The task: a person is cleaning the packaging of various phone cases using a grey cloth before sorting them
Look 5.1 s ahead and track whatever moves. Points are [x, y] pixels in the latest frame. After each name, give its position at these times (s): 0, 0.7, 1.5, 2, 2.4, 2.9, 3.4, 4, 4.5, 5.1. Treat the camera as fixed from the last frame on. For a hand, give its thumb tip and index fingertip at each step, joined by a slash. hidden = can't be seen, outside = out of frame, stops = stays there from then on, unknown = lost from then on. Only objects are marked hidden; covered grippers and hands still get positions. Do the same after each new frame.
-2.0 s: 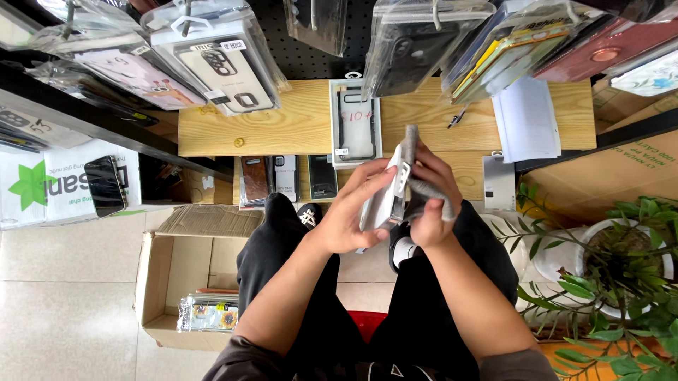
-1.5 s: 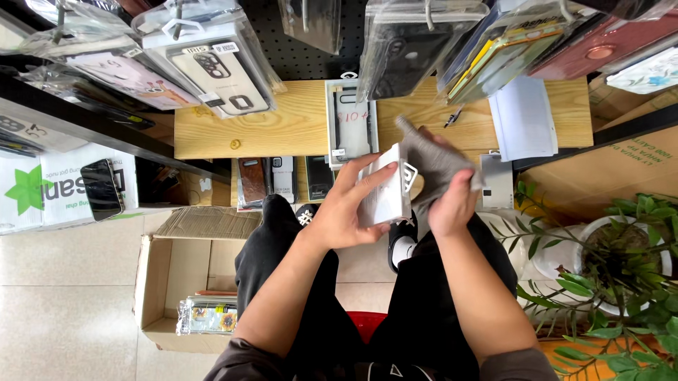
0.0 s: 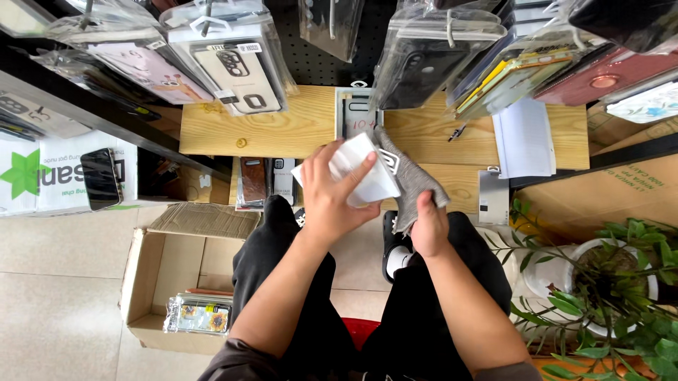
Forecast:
black phone case in white retail box: [352, 175] [344, 176] [380, 195] [365, 182] [356, 181] [342, 184] [335, 168] [354, 184] [358, 178] [360, 194]
grey cloth: [411, 180] [399, 190] [428, 187] [420, 187] [432, 171] [388, 167] [408, 191] [407, 174] [427, 168] [385, 166]
left hand: [375, 197]/[376, 156] [380, 194]/[374, 154] [396, 226]/[400, 175] [385, 207]/[385, 163] [375, 210]/[385, 162] [383, 207]/[371, 161] [367, 189]/[345, 138] [382, 212]/[385, 163] [383, 205]/[374, 152] [375, 188]/[350, 148]
right hand: [417, 191]/[415, 173] [394, 188]/[399, 165] [443, 184]/[412, 154] [431, 183]/[405, 153] [455, 166]/[453, 153] [385, 192]/[379, 163] [426, 195]/[412, 204] [413, 178]/[398, 159] [457, 161]/[436, 144] [388, 210]/[376, 169]

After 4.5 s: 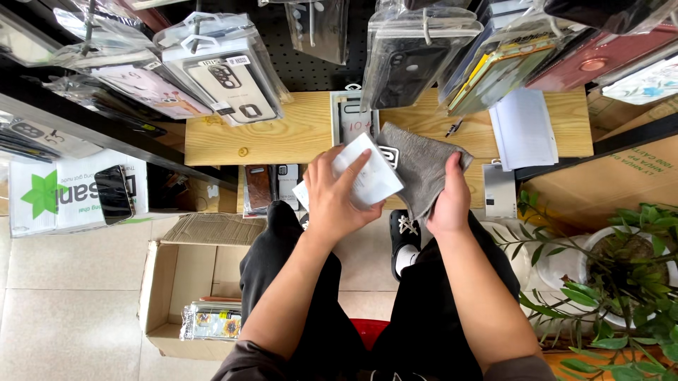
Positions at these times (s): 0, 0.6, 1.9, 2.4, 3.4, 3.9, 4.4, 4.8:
black phone case in white retail box: [354, 178] [357, 194] [305, 173] [361, 218] [317, 175] [363, 213] [371, 197] [320, 170]
grey cloth: [422, 164] [377, 164] [365, 221] [380, 168] [394, 191] [446, 167] [421, 160] [370, 191]
left hand: [381, 203]/[367, 152] [372, 187]/[346, 149] [282, 143]/[307, 142] [350, 172]/[382, 168] [266, 145]/[321, 128] [332, 166]/[363, 165] [338, 162]/[358, 158] [285, 151]/[302, 145]
right hand: [450, 154]/[429, 140] [382, 207]/[369, 168] [371, 212]/[357, 204] [357, 208]/[356, 165] [422, 171]/[411, 158] [486, 133]/[469, 145] [418, 156]/[426, 160] [374, 205]/[360, 175]

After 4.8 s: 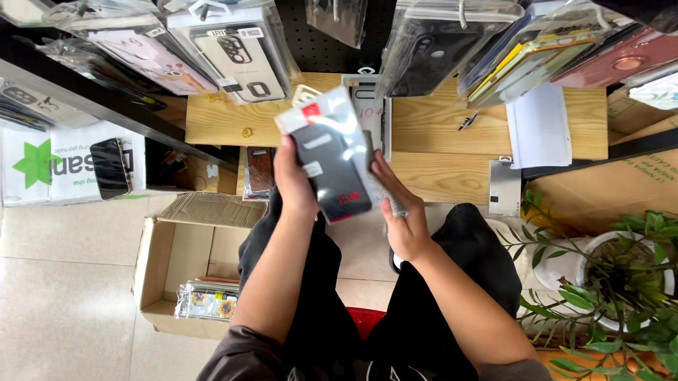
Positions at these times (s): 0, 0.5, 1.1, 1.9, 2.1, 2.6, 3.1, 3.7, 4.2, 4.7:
black phone case in white retail box: [329, 157] [313, 139] [323, 154] [323, 158] [325, 157] [334, 161] [299, 156] [356, 194] [336, 146] [339, 166]
grey cloth: [381, 182] [387, 196] [362, 191] [377, 182] [395, 178] [416, 169] [395, 194] [424, 173] [401, 188] [429, 170]
left hand: [295, 135]/[312, 129] [271, 138]/[323, 104] [295, 139]/[339, 130] [281, 155]/[328, 130] [276, 160]/[326, 129] [357, 195]/[331, 135] [348, 190]/[297, 140] [362, 227]/[351, 190] [311, 139]/[282, 124] [324, 154]/[347, 119]
right hand: [385, 197]/[371, 165] [405, 185]/[400, 176] [340, 238]/[339, 198] [365, 221]/[364, 182] [412, 182]/[407, 181] [432, 176]/[426, 173] [426, 185]/[415, 171] [440, 159]/[414, 147] [384, 186]/[395, 172] [452, 149]/[445, 156]

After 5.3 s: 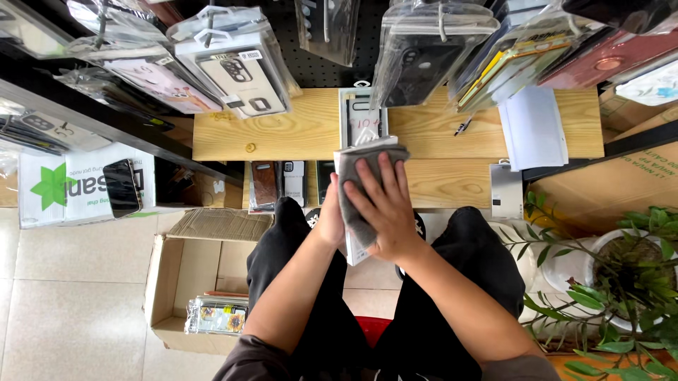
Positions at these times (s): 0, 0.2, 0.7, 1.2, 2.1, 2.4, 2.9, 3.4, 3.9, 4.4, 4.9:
black phone case in white retail box: [366, 196] [348, 176] [315, 156] [392, 193] [343, 177] [362, 211] [306, 161] [308, 163] [370, 202] [319, 174] [323, 169]
grey cloth: [367, 188] [350, 202] [366, 219] [409, 172] [399, 169] [370, 174] [328, 227] [410, 182] [413, 174] [375, 197] [395, 188]
left hand: [331, 165]/[371, 160] [308, 150]/[362, 143] [294, 153]/[297, 113] [395, 218]/[385, 158] [324, 170]/[334, 134] [337, 156]/[365, 146] [258, 139]/[299, 114] [255, 141]/[297, 116] [340, 164]/[365, 167] [262, 138]/[289, 130] [265, 142]/[292, 124]
right hand: [345, 228]/[342, 183] [333, 239]/[319, 206] [369, 213]/[364, 227] [409, 187]/[392, 164] [408, 178]/[411, 175] [351, 215]/[350, 171] [317, 273]/[299, 238] [438, 173]/[431, 163] [416, 194]/[403, 149] [386, 218]/[364, 186] [404, 190]/[381, 171]

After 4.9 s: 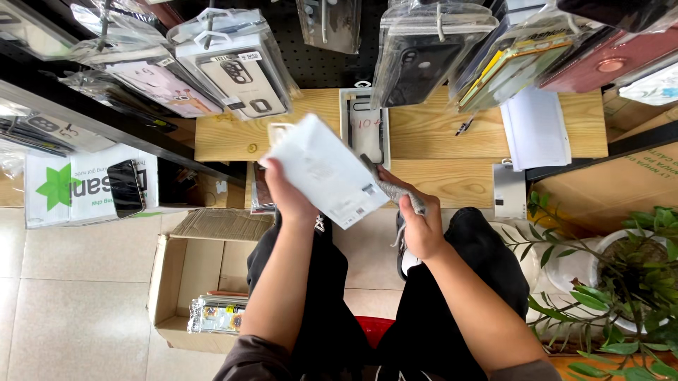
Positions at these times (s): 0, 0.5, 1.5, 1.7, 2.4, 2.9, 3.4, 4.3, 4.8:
black phone case in white retail box: [323, 171] [386, 200] [332, 166] [326, 170] [317, 169] [292, 173] [361, 191] [406, 205] [400, 194]
grey cloth: [394, 190] [425, 179] [361, 206] [363, 194] [393, 193] [379, 213] [415, 179] [435, 173] [421, 180]
left hand: [265, 145]/[293, 127] [371, 193]/[378, 170] [292, 165]/[336, 139] [285, 162]/[332, 141] [336, 193]/[319, 146] [340, 191]/[298, 142] [371, 235]/[357, 166] [417, 251]/[416, 186] [396, 244]/[395, 165]
right hand: [403, 193]/[381, 174] [422, 183]/[424, 167] [343, 251]/[340, 207] [344, 232]/[342, 197] [397, 184]/[401, 179] [395, 204]/[392, 184] [430, 162]/[412, 156] [463, 207]/[444, 156] [415, 209]/[400, 170]

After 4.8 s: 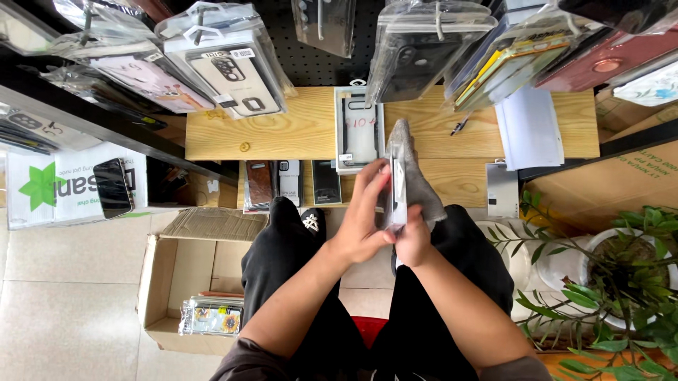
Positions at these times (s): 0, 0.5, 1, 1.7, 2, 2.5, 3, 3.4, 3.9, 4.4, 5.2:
black phone case in white retail box: [395, 195] [315, 163] [375, 219] [316, 168] [325, 161] [391, 200] [393, 206] [344, 185] [351, 178] stops
grey cloth: [415, 180] [359, 186] [385, 167] [329, 229] [386, 205] [413, 184] [420, 164] [377, 192] [400, 165] [409, 179] [378, 196]
left hand: [391, 246]/[390, 165] [285, 171]/[313, 129] [365, 184]/[389, 177] [272, 139]/[324, 126] [315, 142]/[317, 109] [391, 237]/[389, 159] [402, 248]/[405, 182] [329, 216]/[327, 150] [321, 170]/[349, 139] [316, 163]/[351, 152] [373, 167]/[329, 128]
right hand: [410, 209]/[395, 169] [357, 203]/[357, 173] [363, 215]/[363, 164] [328, 277]/[298, 240] [405, 201]/[407, 193] [422, 203]/[406, 154] [435, 175]/[419, 141] [363, 186]/[358, 178] [408, 173]/[403, 163] [414, 180]/[400, 173] [371, 205]/[373, 174]

